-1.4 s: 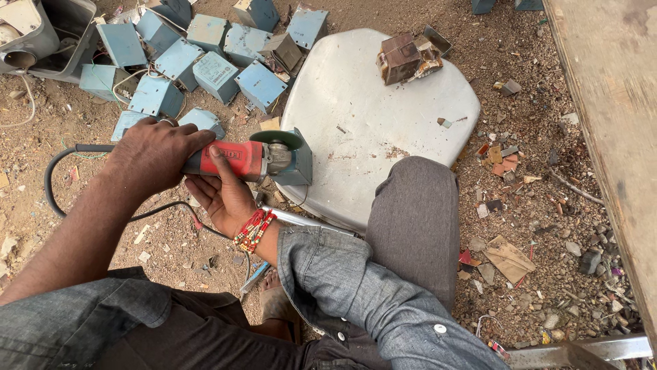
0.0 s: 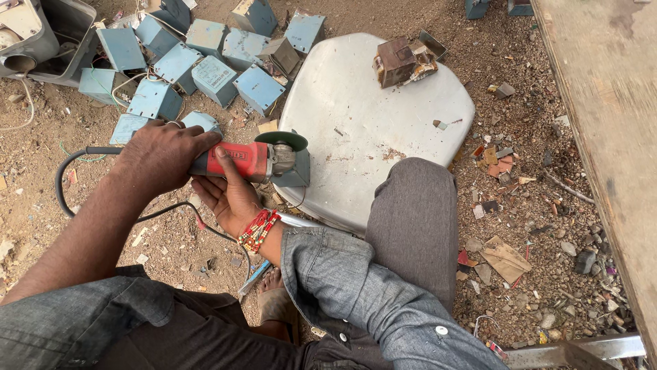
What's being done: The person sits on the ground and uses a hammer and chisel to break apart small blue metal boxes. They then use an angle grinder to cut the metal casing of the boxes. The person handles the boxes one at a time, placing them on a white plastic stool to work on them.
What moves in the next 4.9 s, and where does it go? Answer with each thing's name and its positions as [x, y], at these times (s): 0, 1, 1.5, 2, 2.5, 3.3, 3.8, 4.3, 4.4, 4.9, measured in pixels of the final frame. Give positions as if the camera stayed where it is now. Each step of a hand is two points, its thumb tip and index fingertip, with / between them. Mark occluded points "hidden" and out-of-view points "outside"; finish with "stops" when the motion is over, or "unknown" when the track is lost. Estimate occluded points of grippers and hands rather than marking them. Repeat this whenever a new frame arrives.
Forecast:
red angle grinder: [238, 161] [214, 167] [209, 167] [209, 168] [214, 165] [179, 148] [28, 132] [25, 161] [25, 164] [104, 130]
small blue metal box: [297, 168] [297, 168] [297, 168] [297, 168] [297, 168] [297, 168] [297, 168] [306, 168] [320, 167] [342, 164]
left hand: [193, 161]/[214, 140] [165, 169]/[187, 150] [156, 169]/[184, 148] [154, 170]/[181, 145] [167, 166]/[191, 145] [147, 184]/[138, 141] [73, 197]/[9, 173] [73, 226]/[2, 200] [75, 225]/[7, 200] [129, 192]/[87, 162]
right hand: [222, 153]/[204, 165] [199, 161]/[182, 171] [192, 161]/[175, 172] [193, 160]/[173, 170] [199, 159]/[180, 170] [183, 199]/[177, 194] [305, 194]/[310, 126] [324, 190]/[306, 142] [337, 189]/[314, 143] [347, 157]/[350, 156]

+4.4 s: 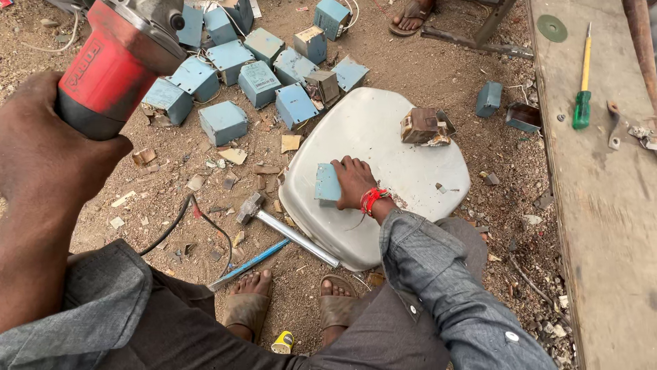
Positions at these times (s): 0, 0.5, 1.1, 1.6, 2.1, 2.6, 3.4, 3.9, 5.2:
red angle grinder: [113, 72] [193, 75] [294, 171] [290, 174] [293, 172] [303, 174] [314, 176] [319, 175] [336, 175]
small blue metal box: [328, 184] [365, 191] [392, 167] stops
left hand: [124, 145]/[80, 96] [182, 137]/[165, 95] [252, 167]/[271, 143] [253, 168]/[274, 146] [258, 165]/[276, 146] [267, 168]/[281, 150] [276, 173]/[289, 157] [281, 177]/[295, 157] [291, 190]/[310, 160]
right hand: [339, 208]/[334, 161] [372, 184]/[369, 184] [287, 158]/[268, 162] [281, 163]/[263, 169] [284, 162]/[268, 168] [293, 164]/[277, 171] [305, 165]/[290, 170] [310, 165]/[295, 168] [329, 165]/[314, 169]

